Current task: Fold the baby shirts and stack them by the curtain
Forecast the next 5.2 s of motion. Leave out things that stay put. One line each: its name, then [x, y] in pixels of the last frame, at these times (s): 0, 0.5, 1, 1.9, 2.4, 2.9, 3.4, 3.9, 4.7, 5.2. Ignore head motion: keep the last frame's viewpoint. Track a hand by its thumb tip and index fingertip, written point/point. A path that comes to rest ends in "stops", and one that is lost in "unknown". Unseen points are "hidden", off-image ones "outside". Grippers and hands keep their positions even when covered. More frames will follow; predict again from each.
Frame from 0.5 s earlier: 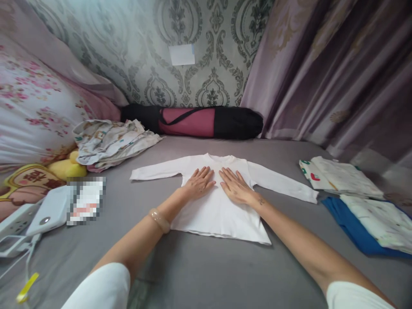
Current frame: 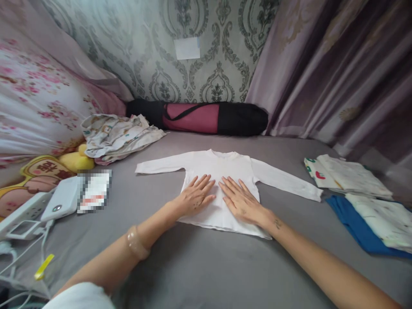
white long-sleeved baby shirt: [218, 189] [218, 189] [218, 189] [218, 189] [218, 189] [222, 190] [228, 195] [237, 194] [223, 191] [220, 192]
left hand: [215, 197]/[215, 182] [216, 219]/[219, 200] [194, 165]/[189, 157] unknown
right hand: [225, 197]/[219, 183] [227, 223]/[217, 204] [248, 168]/[251, 160] [287, 181]/[291, 175] [300, 188]/[308, 183] [299, 182]/[305, 179] [285, 175]/[281, 175] [276, 150]/[269, 151] [241, 179]/[252, 163] [242, 175]/[250, 166]

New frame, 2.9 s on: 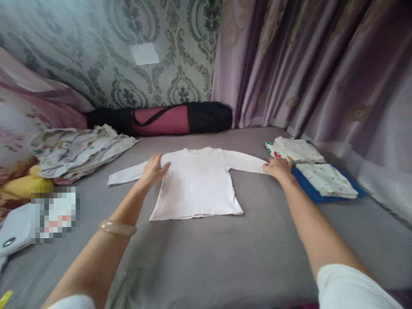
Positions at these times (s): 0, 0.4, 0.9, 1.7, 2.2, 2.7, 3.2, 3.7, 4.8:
white long-sleeved baby shirt: [196, 182] [202, 185] [208, 182] [200, 184] stops
left hand: [168, 164]/[162, 157] [230, 152]/[228, 158] [233, 142]/[226, 142] [191, 144]/[189, 144] [184, 159]/[182, 156] [182, 160]/[183, 157] [182, 159]/[182, 157] [179, 160]/[184, 156] [186, 157]/[184, 151]
right hand: [262, 163]/[266, 160] [247, 158]/[246, 160] [236, 138]/[230, 140] [215, 170]/[224, 154] [215, 166]/[222, 158] [221, 149]/[217, 149] [220, 150]/[216, 150] [222, 151]/[218, 151] [212, 160]/[216, 153]

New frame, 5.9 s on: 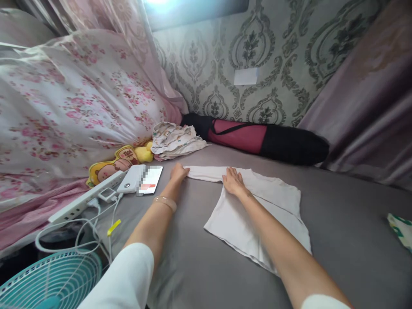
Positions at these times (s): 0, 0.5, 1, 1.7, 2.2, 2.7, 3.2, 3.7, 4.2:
white long-sleeved baby shirt: [260, 214] [261, 213] [261, 215] [263, 222] [259, 223] [258, 222] [257, 218] stops
left hand: [189, 169]/[185, 170] [187, 162]/[185, 161] [189, 161]/[187, 161] [249, 161]/[248, 161] [237, 169]/[242, 166] [237, 180]/[239, 174] [237, 181]/[237, 176] [245, 180]/[244, 173] [250, 186]/[245, 178]
right hand: [225, 176]/[228, 169] [222, 177]/[227, 171] [221, 176]/[226, 170] [278, 178]/[263, 180] [270, 187]/[267, 183] unknown

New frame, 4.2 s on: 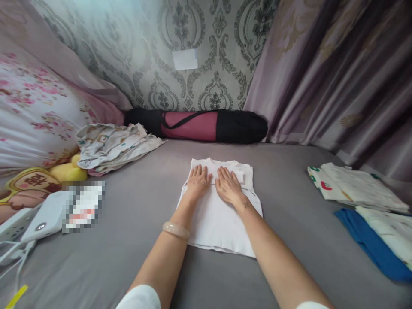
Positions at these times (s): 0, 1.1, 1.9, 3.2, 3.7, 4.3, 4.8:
left hand: [210, 175]/[205, 167] [200, 170]/[199, 164] [216, 177]/[212, 169] [205, 173]/[200, 167] [184, 198]/[181, 189] [175, 246]/[177, 239] [173, 225]/[177, 227]
right hand: [218, 179]/[220, 169] [209, 178]/[214, 168] [234, 174]/[240, 167] [210, 182]/[208, 172] [262, 214]/[254, 205] [276, 263]/[268, 263] [277, 250]/[266, 245]

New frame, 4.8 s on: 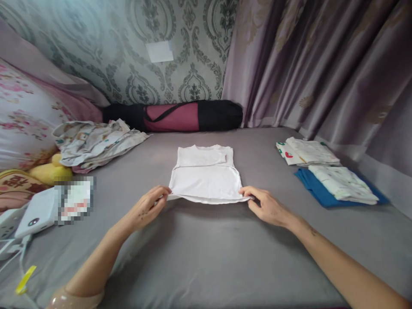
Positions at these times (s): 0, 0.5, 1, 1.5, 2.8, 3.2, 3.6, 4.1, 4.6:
white long-sleeved baby shirt: [205, 175] [206, 161] stops
left hand: [167, 197]/[171, 200] [178, 148]/[178, 152] [182, 141]/[180, 148] [179, 150]/[184, 146] [195, 156]/[189, 151] [187, 158]/[186, 153] [199, 154]/[194, 148] [198, 154]/[192, 151] [205, 157]/[203, 152]
right hand: [251, 201]/[243, 200] [241, 153]/[237, 151] [233, 146]/[233, 144] [234, 149]/[227, 145] [218, 156]/[218, 150] [229, 156]/[230, 150] [218, 153]/[220, 146] [218, 154]/[221, 149] [210, 157]/[210, 151]

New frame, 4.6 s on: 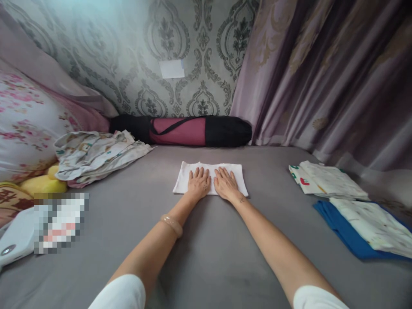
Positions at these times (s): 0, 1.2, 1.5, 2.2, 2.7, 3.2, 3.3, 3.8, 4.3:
white long-sleeved baby shirt: [211, 179] [211, 179] [211, 179] [212, 178] [217, 186] [225, 212] [224, 212] [223, 207] [202, 207]
left hand: [210, 177]/[208, 170] [193, 179]/[189, 173] [183, 176]/[178, 176] [184, 177]/[181, 179] [182, 184]/[184, 176] [204, 201]/[207, 197] [216, 200]/[220, 194] [226, 203]/[222, 190] [217, 205]/[218, 191]
right hand: [215, 178]/[216, 170] [201, 177]/[202, 169] [213, 169]/[212, 162] [235, 177]/[238, 180] [244, 184]/[246, 180] [255, 206]/[253, 209] [253, 207]/[252, 209] [252, 203]/[249, 195] [205, 193]/[210, 182]

